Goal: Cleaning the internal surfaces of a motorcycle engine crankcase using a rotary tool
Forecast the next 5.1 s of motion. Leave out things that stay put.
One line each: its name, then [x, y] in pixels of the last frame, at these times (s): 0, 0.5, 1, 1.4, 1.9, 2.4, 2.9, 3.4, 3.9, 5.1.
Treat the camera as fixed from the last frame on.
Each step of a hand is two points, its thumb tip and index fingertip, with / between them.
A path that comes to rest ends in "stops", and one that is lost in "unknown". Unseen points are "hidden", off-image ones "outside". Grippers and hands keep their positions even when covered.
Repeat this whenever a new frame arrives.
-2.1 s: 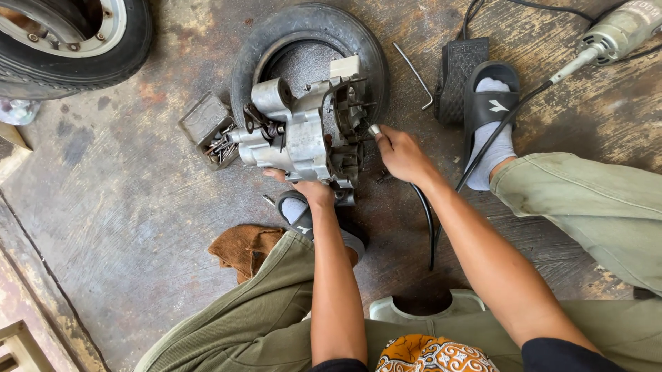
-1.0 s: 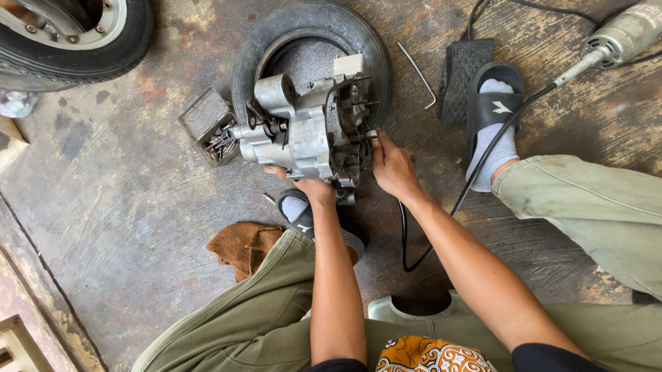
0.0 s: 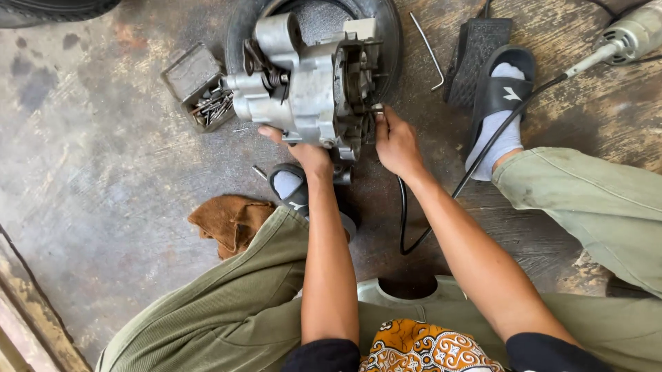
left hand: [290, 112]/[261, 106] [295, 108]/[288, 95] [300, 108]/[292, 93] [292, 110]/[268, 107] [299, 111]/[289, 96] [300, 110]/[294, 97] [308, 107]/[278, 100] [301, 112]/[256, 118] [290, 116]/[255, 120] [291, 113]/[259, 116]

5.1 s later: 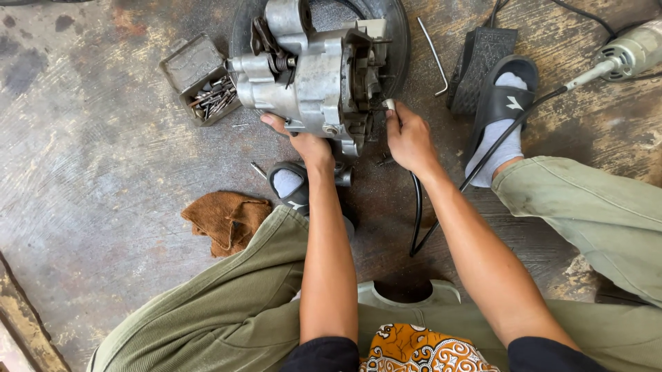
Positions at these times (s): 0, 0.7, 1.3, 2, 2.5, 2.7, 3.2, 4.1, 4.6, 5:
left hand: [295, 109]/[261, 110] [297, 108]/[257, 112] [309, 106]/[288, 95] [297, 112]/[257, 115] [278, 112]/[261, 106] [285, 117]/[272, 105] [293, 99]/[296, 89] [304, 118]/[261, 120] [304, 116]/[260, 122] [297, 114]/[259, 118]

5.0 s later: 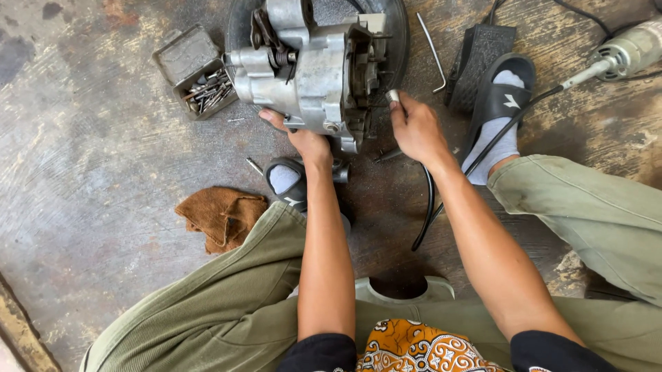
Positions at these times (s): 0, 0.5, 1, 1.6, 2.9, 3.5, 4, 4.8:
left hand: [294, 107]/[255, 111] [300, 108]/[258, 116] [296, 109]/[257, 112] [299, 107]/[256, 110] [286, 106]/[262, 105] [287, 112]/[261, 112] [279, 110]/[261, 107] [290, 110]/[265, 112]

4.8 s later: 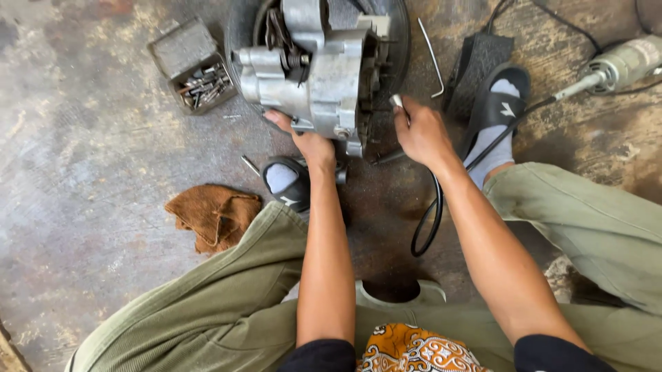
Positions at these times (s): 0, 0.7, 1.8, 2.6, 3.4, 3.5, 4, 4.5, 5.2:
silver engine crankcase: [323, 82] [322, 82] [320, 84] [323, 84] [299, 58] [299, 51] [296, 35] [293, 34] [297, 40]
rotary tool handpiece with flexible shaft: [400, 106] [400, 106] [399, 109] [400, 107] [446, 93] [444, 81] [423, 60] [416, 63] [388, 112]
left hand: [293, 108]/[266, 109] [302, 109]/[259, 112] [302, 108]/[260, 109] [293, 111]/[258, 108] [265, 82]/[242, 80] [240, 78]/[255, 59] [235, 61]/[250, 50] [230, 65]/[245, 54] [232, 61]/[249, 50]
right hand: [394, 110]/[392, 106] [396, 111]/[393, 103] [394, 116]/[393, 105] [396, 112]/[397, 101] [447, 88]/[432, 100] [445, 74]/[429, 83] [423, 55]/[412, 56] [412, 60]/[405, 57] [388, 107]/[377, 114]

